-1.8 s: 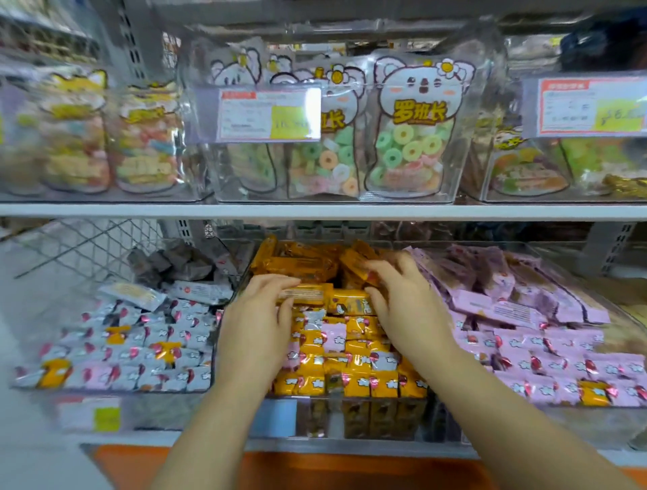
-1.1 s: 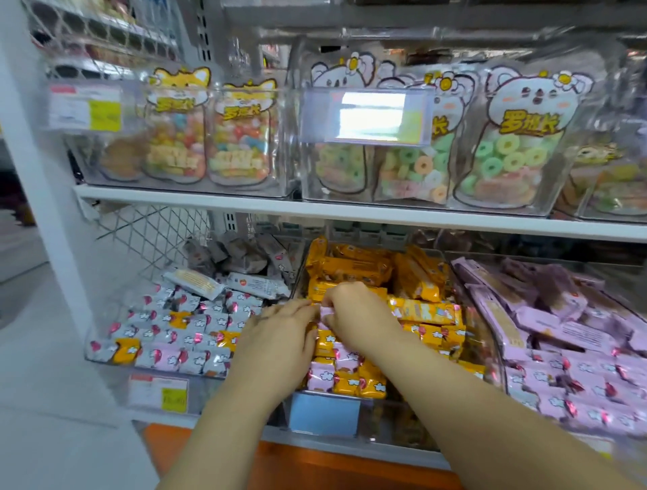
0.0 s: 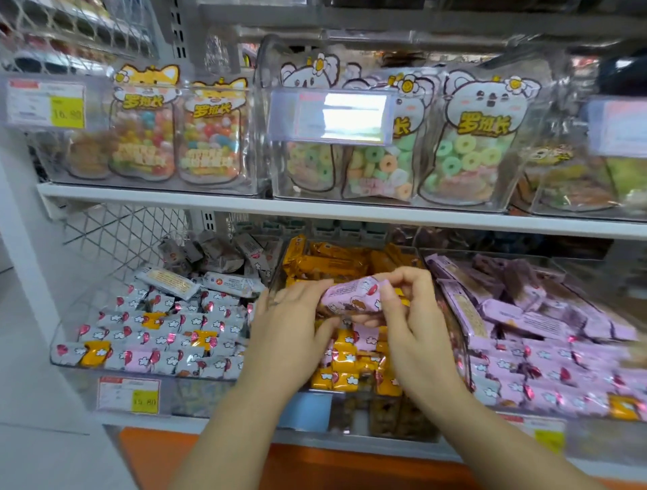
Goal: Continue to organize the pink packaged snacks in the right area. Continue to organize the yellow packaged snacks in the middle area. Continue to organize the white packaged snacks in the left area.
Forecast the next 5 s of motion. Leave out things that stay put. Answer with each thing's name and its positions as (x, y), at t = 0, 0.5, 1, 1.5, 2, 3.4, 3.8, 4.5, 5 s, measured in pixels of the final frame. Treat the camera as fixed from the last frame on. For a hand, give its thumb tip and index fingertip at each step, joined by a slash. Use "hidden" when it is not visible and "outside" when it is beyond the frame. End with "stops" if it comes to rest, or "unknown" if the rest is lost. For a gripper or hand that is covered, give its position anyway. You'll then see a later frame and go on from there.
pink snack bar: (352, 297) (492, 288) (495, 279) stops
yellow snack bar: (153, 320) (153, 320) (153, 320) (153, 320) (153, 320) (153, 320) (153, 320) (131, 301) (173, 291)
white snack bar: (343, 318) (343, 318) (343, 318) (340, 318) (337, 317) (203, 296) hidden hidden hidden
left hand: (339, 307)/(334, 266) (439, 310)/(440, 269) (471, 330)/(479, 309) (360, 321)/(365, 303) (328, 315)/(333, 303) (145, 325)/(159, 295) (131, 325)/(135, 308) (132, 321)/(125, 297) (177, 306)/(167, 261)
right hand: (384, 282)/(377, 278) (494, 303)/(511, 294) (517, 309)/(493, 282) (404, 313)/(387, 303) (344, 307)/(335, 302) (208, 312)/(210, 318) (161, 302)/(160, 301) (141, 263)/(135, 271) (186, 274)/(182, 273)

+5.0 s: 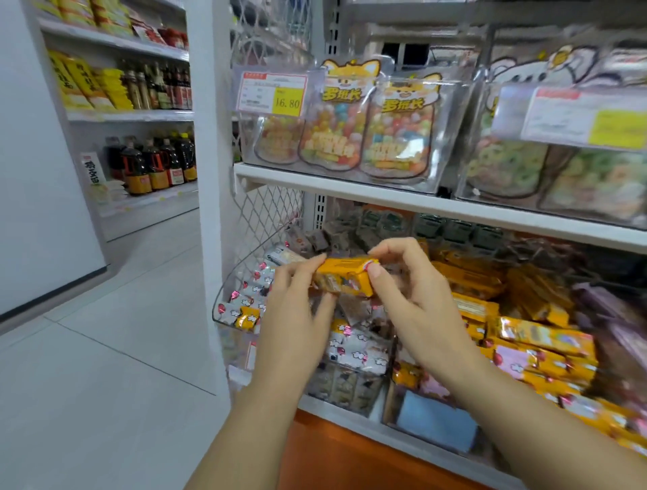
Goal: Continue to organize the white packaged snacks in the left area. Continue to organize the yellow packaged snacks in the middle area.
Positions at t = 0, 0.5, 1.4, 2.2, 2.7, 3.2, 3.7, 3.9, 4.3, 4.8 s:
yellow snack bar: (345, 276) (456, 300) (459, 325) stops
yellow snack bar: (339, 327) (339, 327) (339, 327) (335, 311) (337, 300) (338, 293) (369, 266) (414, 271) (439, 290) (438, 288)
left hand: (330, 290)/(327, 246) (423, 308)/(434, 271) (330, 308)/(331, 289) (337, 317)/(326, 274) (344, 313)/(333, 278) (350, 291)/(339, 271) (369, 266)/(359, 241) (407, 268)/(398, 249) (442, 291)/(452, 268) (494, 342)/(495, 292)
right hand: (368, 262)/(366, 261) (471, 320)/(477, 307) (340, 308)/(324, 309) (336, 281)/(342, 287) (341, 267)/(343, 270) (347, 321)/(344, 311) (387, 304)/(407, 286) (432, 296)/(448, 285) (475, 303)/(463, 286) (495, 342)/(503, 352)

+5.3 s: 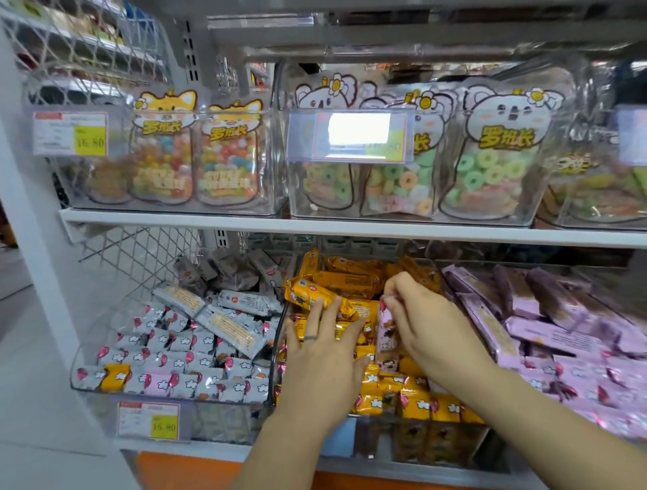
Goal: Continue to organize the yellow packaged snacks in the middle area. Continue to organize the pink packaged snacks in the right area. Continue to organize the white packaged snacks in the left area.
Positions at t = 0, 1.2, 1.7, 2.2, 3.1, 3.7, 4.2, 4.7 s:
pink snack bar: (387, 328) (612, 355) (557, 349) (559, 358) stops
white snack bar: hidden (554, 419) (554, 419) (554, 419) (404, 342) (235, 307) (242, 310) (242, 310)
left hand: (369, 344)/(364, 300) (530, 350)/(549, 338) (518, 364)/(520, 360) (545, 403)/(525, 404) (353, 303)/(360, 296) (131, 371)/(143, 353) (150, 390)/(149, 351) (154, 381)/(149, 351)
right hand: (384, 293)/(383, 301) (639, 370)/outside (604, 382)/(597, 351) (567, 414)/(536, 412) (426, 384)/(447, 364) (231, 311)/(245, 292) (153, 370)/(164, 361) (157, 344)/(142, 331)

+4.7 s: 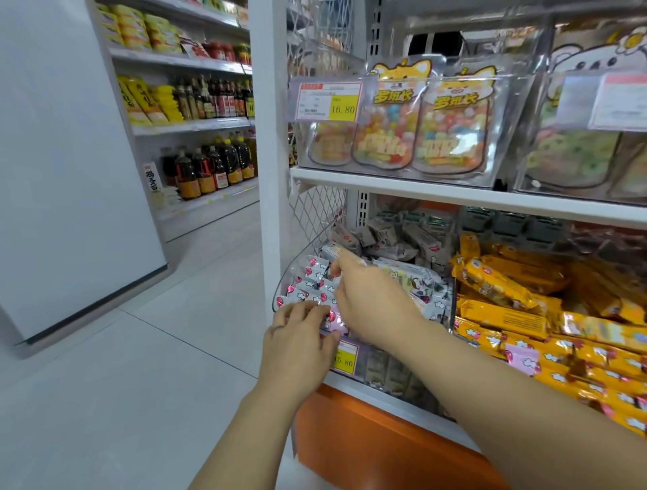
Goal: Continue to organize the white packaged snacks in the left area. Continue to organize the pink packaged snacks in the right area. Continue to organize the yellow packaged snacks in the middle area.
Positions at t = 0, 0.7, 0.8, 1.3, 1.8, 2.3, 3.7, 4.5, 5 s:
pink snack bar: (336, 318) (343, 298) (353, 297) (481, 321) outside outside outside stops
left hand: (338, 321)/(329, 296) (341, 330)/(328, 301) (346, 325)/(327, 289) (428, 323)/(443, 281) outside outside outside (631, 348)/(604, 350) (533, 351)/(534, 343)
right hand: (345, 291)/(334, 277) (347, 262)/(351, 270) (369, 268)/(368, 275) (515, 345)/(510, 320) outside outside outside outside outside/(629, 370)

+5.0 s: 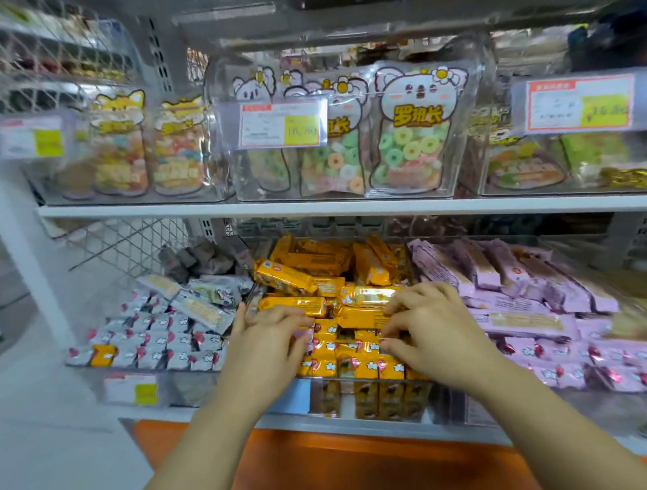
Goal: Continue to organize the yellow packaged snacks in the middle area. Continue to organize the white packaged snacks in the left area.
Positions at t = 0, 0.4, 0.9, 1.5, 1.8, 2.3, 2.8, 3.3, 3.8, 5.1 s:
white snack bar: hidden (386, 343) (390, 332) (269, 286) (228, 288) (208, 276) (213, 274) stops
pink snack bar: (304, 339) (304, 339) (304, 339) (304, 339) (304, 339) (304, 339) (304, 339) (297, 333) (338, 303) (438, 270)
left hand: (307, 330)/(312, 322) (313, 334)/(319, 323) (382, 350)/(386, 294) (263, 303)/(265, 270) (205, 305)/(211, 273) (203, 315)/(205, 288) (255, 316)/(265, 292) (287, 333)/(285, 289) (325, 323)/(322, 276) (441, 357)/(450, 334)
right hand: (371, 332)/(370, 324) (391, 314)/(388, 325) (392, 297)/(388, 301) (277, 304)/(270, 301) (208, 298)/(201, 275) (232, 279)/(207, 259) (277, 321)/(278, 309) (286, 309)/(292, 314) (352, 290)/(350, 282) (479, 307)/(472, 300)

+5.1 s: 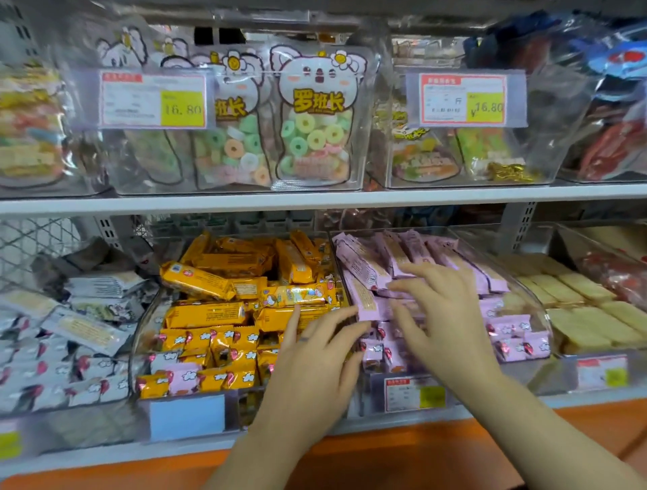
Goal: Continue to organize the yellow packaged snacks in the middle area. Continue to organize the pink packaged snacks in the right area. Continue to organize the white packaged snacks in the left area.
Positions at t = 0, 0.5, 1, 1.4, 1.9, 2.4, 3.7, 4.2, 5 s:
white snack bar: (162, 362) (164, 361) (166, 361) (147, 338) (13, 325) outside stops
yellow snack bar: outside outside outside outside outside outside (29, 319) (223, 322) hidden
pink snack bar: (183, 378) (183, 378) (183, 378) (183, 378) (183, 378) (183, 378) (183, 378) (180, 357) (175, 314)
left hand: (360, 351)/(369, 327) (211, 342)/(227, 337) (147, 368)/(149, 330) (146, 350)/(123, 289) outside outside (28, 356)/(14, 314) (200, 348)/(201, 324) (147, 281)/(154, 287)
right hand: (394, 298)/(389, 291) (219, 336)/(214, 327) (154, 352)/(157, 347) (135, 305)/(145, 310) (48, 307)/(43, 309) (17, 332)/outside (9, 305)/(3, 272) (232, 330)/(241, 313) (185, 336)/(180, 290)

